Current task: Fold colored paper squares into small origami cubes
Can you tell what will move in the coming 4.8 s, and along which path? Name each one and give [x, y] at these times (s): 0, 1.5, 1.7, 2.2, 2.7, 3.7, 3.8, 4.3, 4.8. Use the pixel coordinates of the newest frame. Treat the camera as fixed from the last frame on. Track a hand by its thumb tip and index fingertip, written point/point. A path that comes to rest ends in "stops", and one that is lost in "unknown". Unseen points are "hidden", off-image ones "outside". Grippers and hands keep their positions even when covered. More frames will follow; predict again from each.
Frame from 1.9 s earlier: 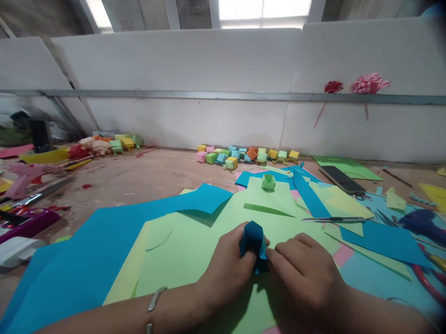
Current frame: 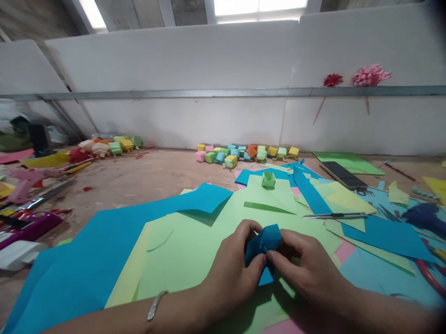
small blue folded paper box: [263, 249] [277, 245] [276, 247] [279, 252] [279, 262] stops
left hand: [262, 254]/[262, 239] [277, 271]/[270, 251] [276, 266]/[267, 249] [271, 242]/[268, 240] [275, 253]/[285, 250] [276, 247]/[289, 259] [277, 247]/[289, 261] [273, 242]/[285, 255] [274, 245]/[288, 252]
right hand: [271, 251]/[276, 260] [278, 237]/[286, 251] [280, 246]/[278, 256] [277, 245]/[270, 250] [281, 250]/[266, 248] [284, 247]/[290, 254] [287, 248]/[292, 256] [298, 256]/[279, 257] [293, 249]/[292, 259]

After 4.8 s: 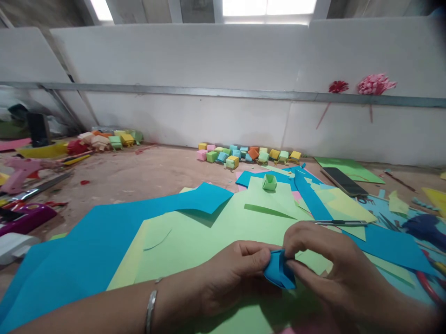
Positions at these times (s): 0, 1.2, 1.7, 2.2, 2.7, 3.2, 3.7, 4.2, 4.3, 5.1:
small blue folded paper box: [279, 269] [281, 278] [277, 262] [276, 267] [278, 268] [269, 249] [276, 258] [268, 256] [269, 260] [262, 257]
left hand: [277, 251]/[289, 259] [283, 265]/[294, 264] [276, 246]/[293, 264] [278, 251]/[295, 272] [269, 236]/[279, 247] [278, 249]/[271, 244] [272, 243]/[274, 241] [263, 229]/[281, 247] [263, 235]/[277, 247] [257, 218]/[283, 240]
right hand: [296, 256]/[295, 266] [286, 275]/[289, 287] [278, 233]/[295, 268] [278, 258]/[278, 270] [286, 257]/[298, 270] [287, 231]/[273, 224] [278, 281]/[274, 272] [272, 277]/[263, 268] [272, 278]/[264, 276] [267, 272]/[259, 277]

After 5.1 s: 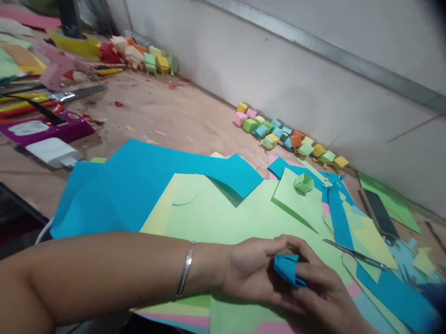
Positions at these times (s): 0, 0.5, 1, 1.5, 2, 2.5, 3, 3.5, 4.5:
small blue folded paper box: [287, 269] [294, 259] [291, 272] [287, 270] [300, 259] [283, 263] [295, 260] [288, 252] [289, 250]
left hand: [294, 230]/[316, 265] [294, 230]/[308, 267] [277, 279]/[281, 281] [278, 271]/[281, 274] [287, 290]/[282, 272] [277, 264]/[291, 250] [314, 261]/[296, 250] [283, 255]/[284, 253] [280, 261]/[285, 257]
right hand: [289, 285]/[278, 282] [299, 271]/[292, 272] [299, 276]/[290, 272] [299, 278]/[287, 275] [305, 271]/[297, 255] [307, 278]/[288, 265] [317, 273]/[302, 258] [303, 252]/[307, 276] [299, 258]/[297, 269]

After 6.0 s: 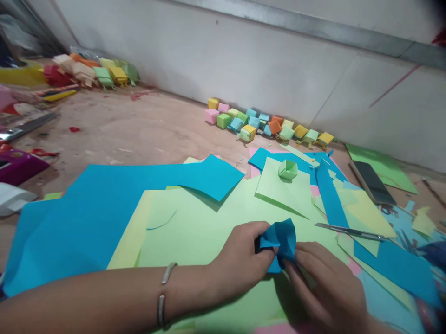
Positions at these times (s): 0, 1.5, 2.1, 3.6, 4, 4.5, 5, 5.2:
small blue folded paper box: [279, 244] [281, 252] [280, 255] [279, 240] [279, 239] [281, 241] stops
left hand: [273, 251]/[272, 256] [264, 261]/[277, 259] [266, 260]/[277, 254] [271, 247]/[278, 247] [274, 242]/[275, 245] [275, 243]/[274, 245] [277, 252]/[276, 248] [277, 247]/[275, 248]
right hand: [294, 261]/[283, 260] [292, 273]/[282, 260] [296, 263]/[285, 264] [299, 254]/[299, 223] [290, 247]/[292, 257] [287, 246]/[295, 262] [289, 245]/[289, 251] [288, 246]/[291, 252]

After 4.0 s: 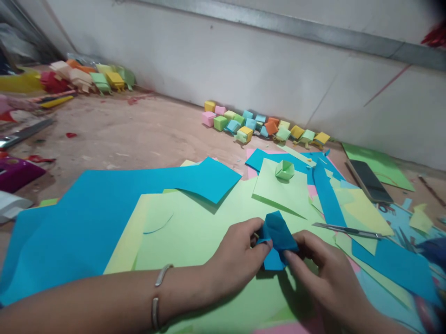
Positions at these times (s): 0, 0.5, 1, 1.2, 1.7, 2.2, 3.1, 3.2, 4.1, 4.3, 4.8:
small blue folded paper box: [276, 240] [277, 242] [277, 246] [276, 244] [276, 246] [274, 251] [279, 257] [277, 262] [274, 266] stops
left hand: [271, 243]/[272, 247] [272, 244]/[271, 246] [274, 253]/[273, 249] [273, 248]/[272, 249] [267, 256]/[274, 256] [259, 260]/[273, 257] [267, 249]/[271, 253] [263, 252]/[270, 255] [267, 252]/[267, 260] [268, 253]/[266, 260] [273, 252]/[271, 262]
right hand: [287, 248]/[289, 258] [284, 247]/[292, 263] [286, 245]/[286, 251] [285, 247]/[288, 252] [288, 252]/[286, 262] [288, 251]/[284, 257] [287, 254]/[289, 263] [286, 256]/[286, 264] [286, 255]/[293, 270] [284, 263]/[286, 270] [291, 260]/[279, 257]

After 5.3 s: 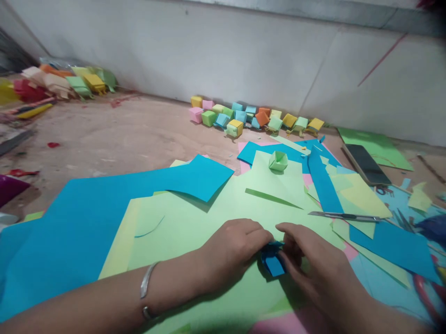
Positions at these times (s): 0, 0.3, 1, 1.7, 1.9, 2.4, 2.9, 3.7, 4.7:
small blue folded paper box: [273, 259] [274, 259] [267, 254] [267, 251] [267, 251] [261, 241] [262, 237] [263, 244] [271, 227]
left hand: [265, 243]/[267, 249] [264, 244]/[272, 252] [255, 241]/[270, 245] [261, 212]/[285, 234] [259, 211]/[283, 234] [258, 199]/[281, 226] [254, 196]/[271, 226] [260, 205]/[276, 254] [259, 215]/[268, 211]
right hand: [291, 246]/[277, 233] [295, 248]/[276, 227] [275, 232]/[247, 200] [286, 244]/[269, 246] [285, 244]/[269, 247] [272, 227]/[259, 226] [273, 224]/[267, 239] [279, 225]/[272, 241] [280, 216]/[276, 224]

